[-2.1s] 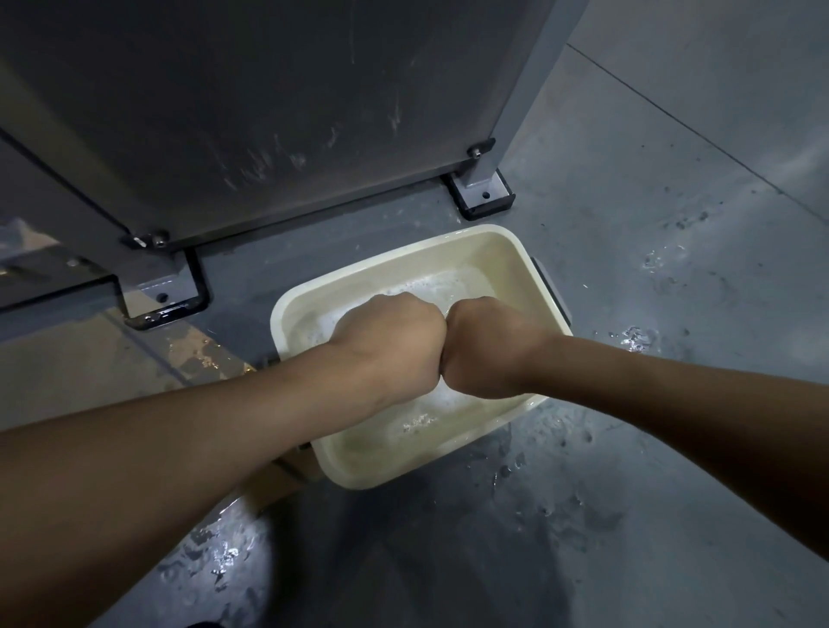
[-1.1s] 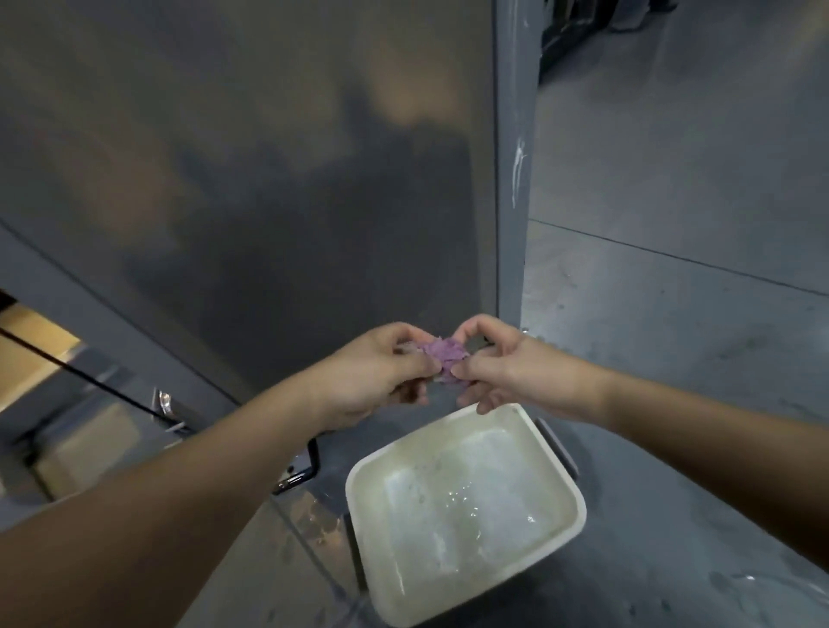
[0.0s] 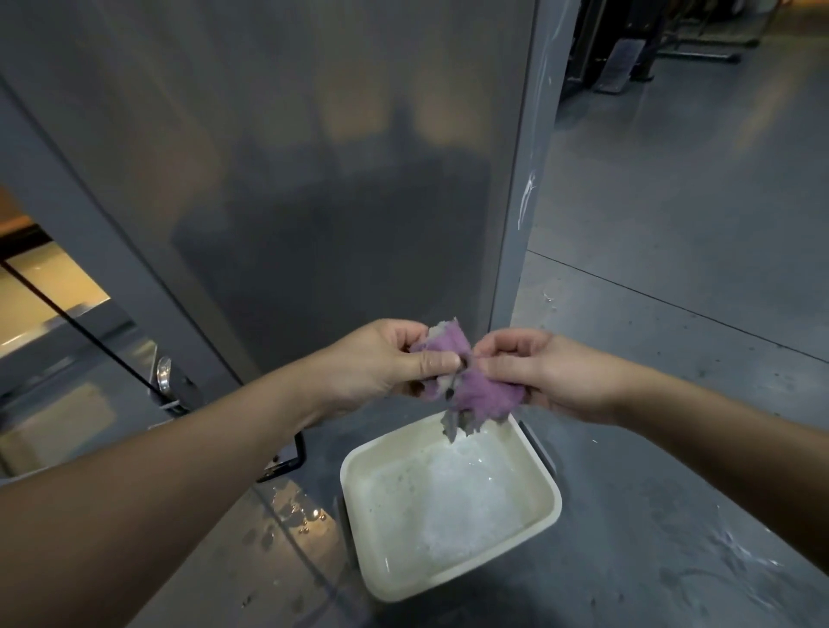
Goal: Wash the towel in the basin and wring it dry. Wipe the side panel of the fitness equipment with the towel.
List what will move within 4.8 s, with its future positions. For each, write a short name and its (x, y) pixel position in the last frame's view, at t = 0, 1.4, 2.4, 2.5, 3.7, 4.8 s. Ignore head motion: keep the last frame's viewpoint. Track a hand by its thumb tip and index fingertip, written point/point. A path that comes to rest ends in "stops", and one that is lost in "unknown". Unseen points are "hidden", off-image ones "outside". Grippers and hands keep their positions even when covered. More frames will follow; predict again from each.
small purple towel: (466, 382) (439, 299) outside outside (166, 116) (201, 199)
left hand: (459, 363)/(444, 368) (439, 271)/(448, 281) (265, 175)/(250, 38) (260, 176)/(247, 35) (102, 200)/(95, 141) (115, 230)/(128, 208)
right hand: (469, 366)/(469, 368) (449, 288)/(447, 260) (383, 75)/outside (447, 7)/outside (203, 144)/(159, 131) (219, 216)/(200, 217)

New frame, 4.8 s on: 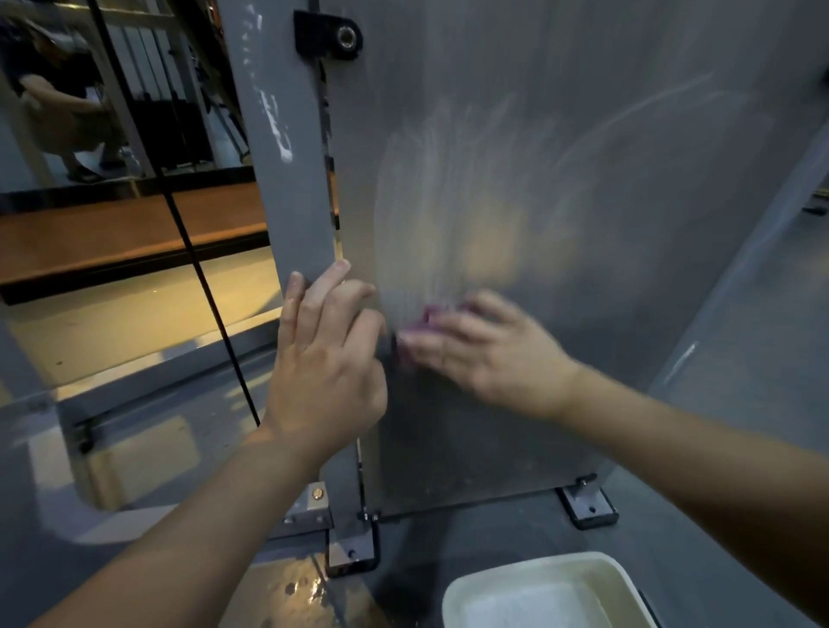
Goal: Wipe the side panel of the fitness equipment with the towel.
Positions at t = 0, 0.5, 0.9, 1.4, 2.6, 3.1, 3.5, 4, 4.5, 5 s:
small purple towel: (422, 330) (504, 238) (498, 296) (472, 270) outside hidden hidden hidden hidden (616, 1)
left hand: (356, 351)/(369, 332) (390, 353)/(411, 301) (405, 355)/(420, 282) (409, 260)/(415, 198) outside unknown
right hand: (438, 351)/(413, 343) (532, 259)/(490, 240) (518, 316)/(480, 304) (486, 286)/(455, 283) outside unknown

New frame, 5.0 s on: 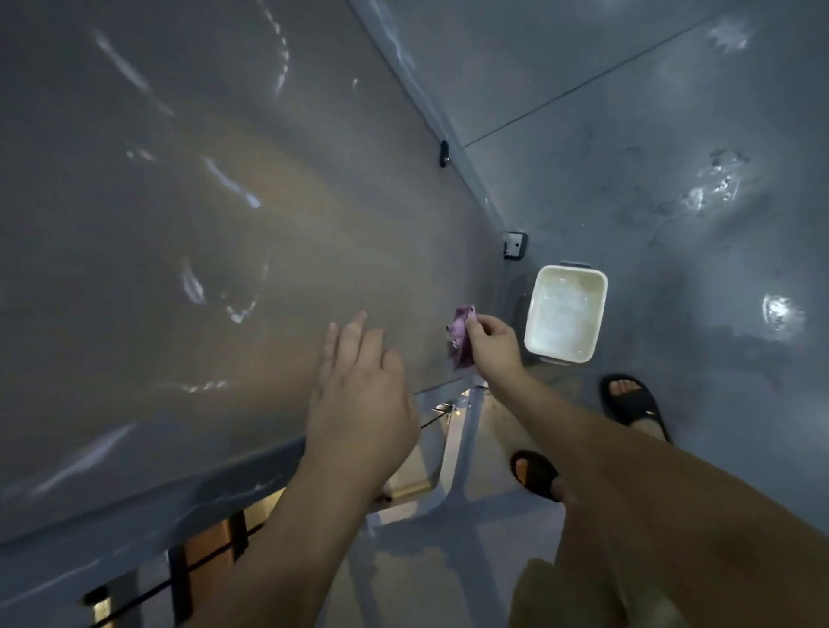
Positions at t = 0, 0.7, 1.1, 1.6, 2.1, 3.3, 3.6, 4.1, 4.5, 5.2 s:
small purple towel: (461, 337) (450, 303) (439, 267) (406, 226) (453, 207) (393, 117) (378, 144) (321, 24) (300, 28) (285, 74)
left hand: (397, 385)/(387, 368) (415, 322)/(394, 278) (396, 327)/(385, 261) (394, 326)/(381, 263) (401, 323)/(389, 277) (407, 296)/(407, 281) (308, 279)/(323, 262) unknown
right hand: (471, 314)/(460, 323) (455, 284)/(453, 290) (452, 243)/(451, 254) (419, 196)/(417, 200) (450, 204)/(452, 193) (392, 102)/(395, 113) (376, 119)/(373, 124) (322, 16)/(320, 17) (303, 26)/(294, 20) (299, 91)/(266, 57)

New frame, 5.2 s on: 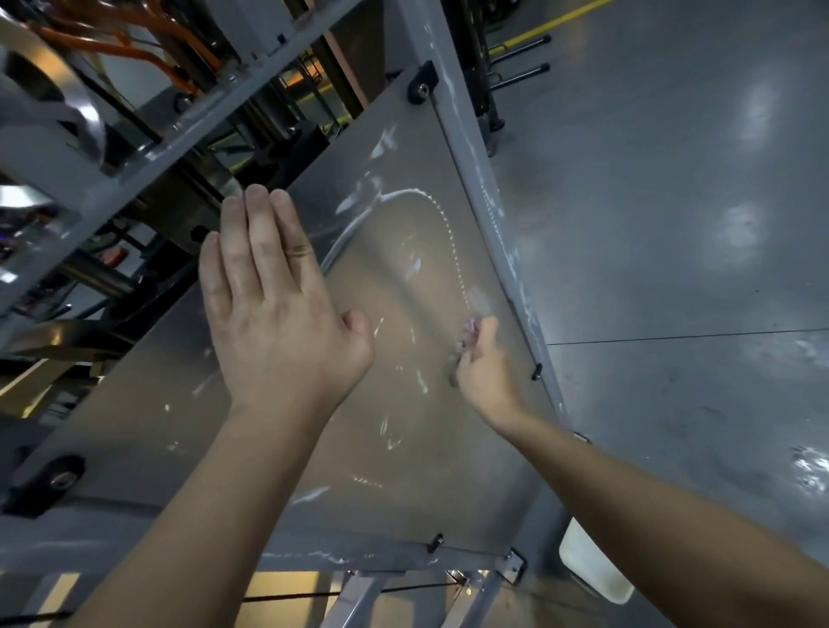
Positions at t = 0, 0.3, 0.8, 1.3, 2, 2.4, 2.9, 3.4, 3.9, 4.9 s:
small purple towel: (466, 342) (458, 359) (453, 357) (456, 322) (438, 271) (440, 239) (451, 254) (448, 273) (442, 256) (329, 279)
left hand: (327, 304)/(259, 191) (333, 309)/(261, 191) (325, 307)/(258, 192) (335, 306)/(263, 192) (224, 376)/(66, 324) (231, 379)/(74, 328) (227, 385)/(82, 335) (221, 376)/(75, 332) (223, 378)/(79, 333) (226, 375)/(86, 338)
right hand: (469, 350)/(461, 334) (465, 346)/(467, 351) (460, 350)/(460, 344) (466, 306)/(470, 308) (438, 265)/(439, 262) (439, 228)/(441, 230) (454, 261)/(451, 256) (447, 278)/(448, 265) (449, 262)/(441, 248) (359, 291)/(326, 281)

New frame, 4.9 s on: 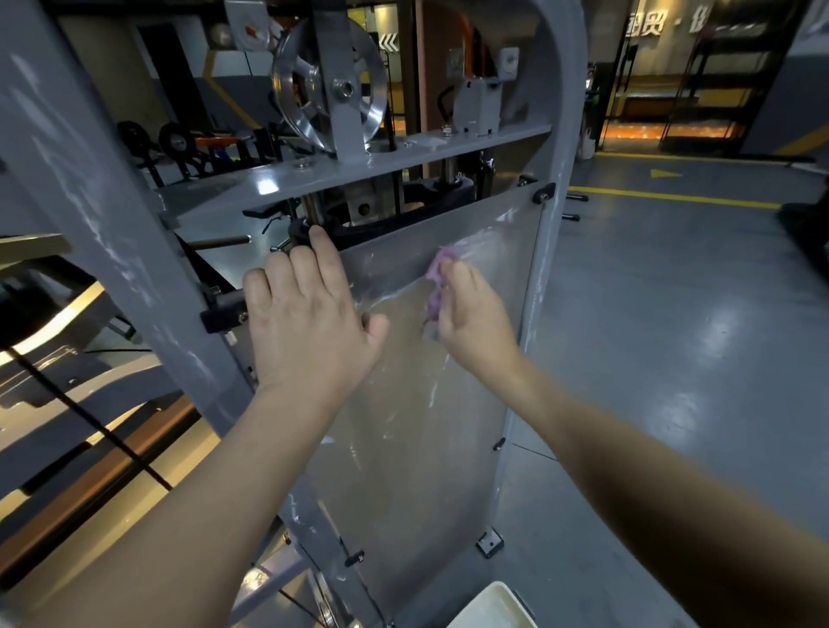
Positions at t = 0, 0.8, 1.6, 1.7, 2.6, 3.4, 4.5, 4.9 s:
small purple towel: (438, 280) (471, 259) (449, 282) (449, 269) (490, 430) (530, 446) (503, 455) (509, 385)
left hand: (360, 305)/(293, 236) (360, 314)/(298, 241) (366, 311)/(301, 237) (367, 312)/(300, 235) (503, 417)/(476, 404) (519, 447)/(514, 453) (485, 434)/(452, 402) (441, 369)/(440, 362)
right hand: (452, 297)/(436, 280) (478, 271)/(468, 255) (461, 293)/(449, 275) (456, 290)/(443, 276) (500, 402)/(501, 406) (544, 375)/(543, 394) (518, 432)/(533, 435) (516, 365)/(505, 372)

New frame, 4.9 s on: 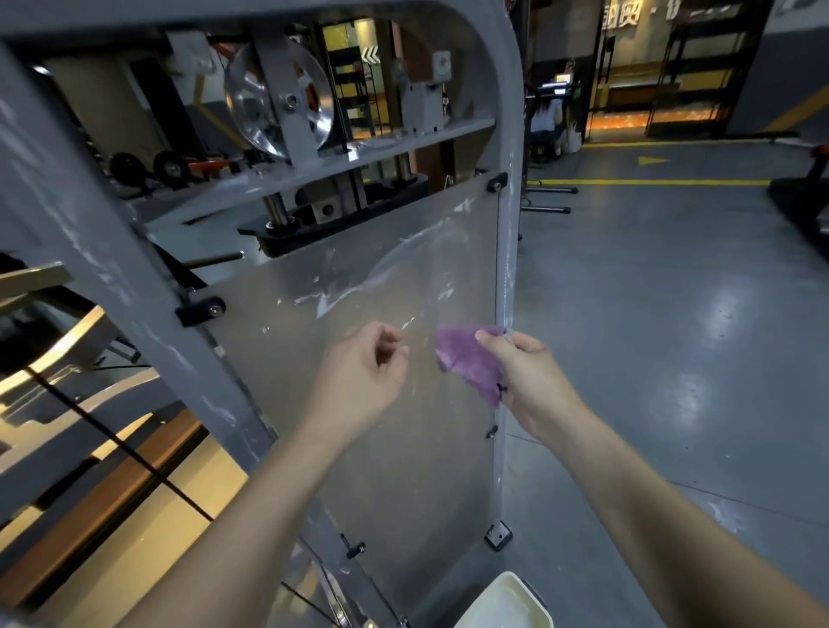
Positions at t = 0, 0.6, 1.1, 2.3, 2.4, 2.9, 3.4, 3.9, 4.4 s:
small purple towel: (471, 359) (472, 241) (483, 207) (422, 251) (464, 223) (373, 272) (393, 259) (468, 210) (383, 256)
left hand: (403, 347)/(402, 340) (288, 268)/(275, 245) (279, 276)/(267, 261) (298, 276)/(281, 287) (299, 279)/(281, 287) (293, 282)/(278, 287) (296, 283)/(280, 277) (294, 286)/(280, 285) (290, 284)/(279, 278)
right hand: (477, 339)/(467, 347) (472, 246)/(472, 227) (476, 199)/(471, 199) (427, 250)/(416, 252) (469, 210)/(456, 200) (383, 274)/(373, 262) (391, 253)/(389, 251) (461, 203)/(460, 196) (382, 261)/(375, 256)

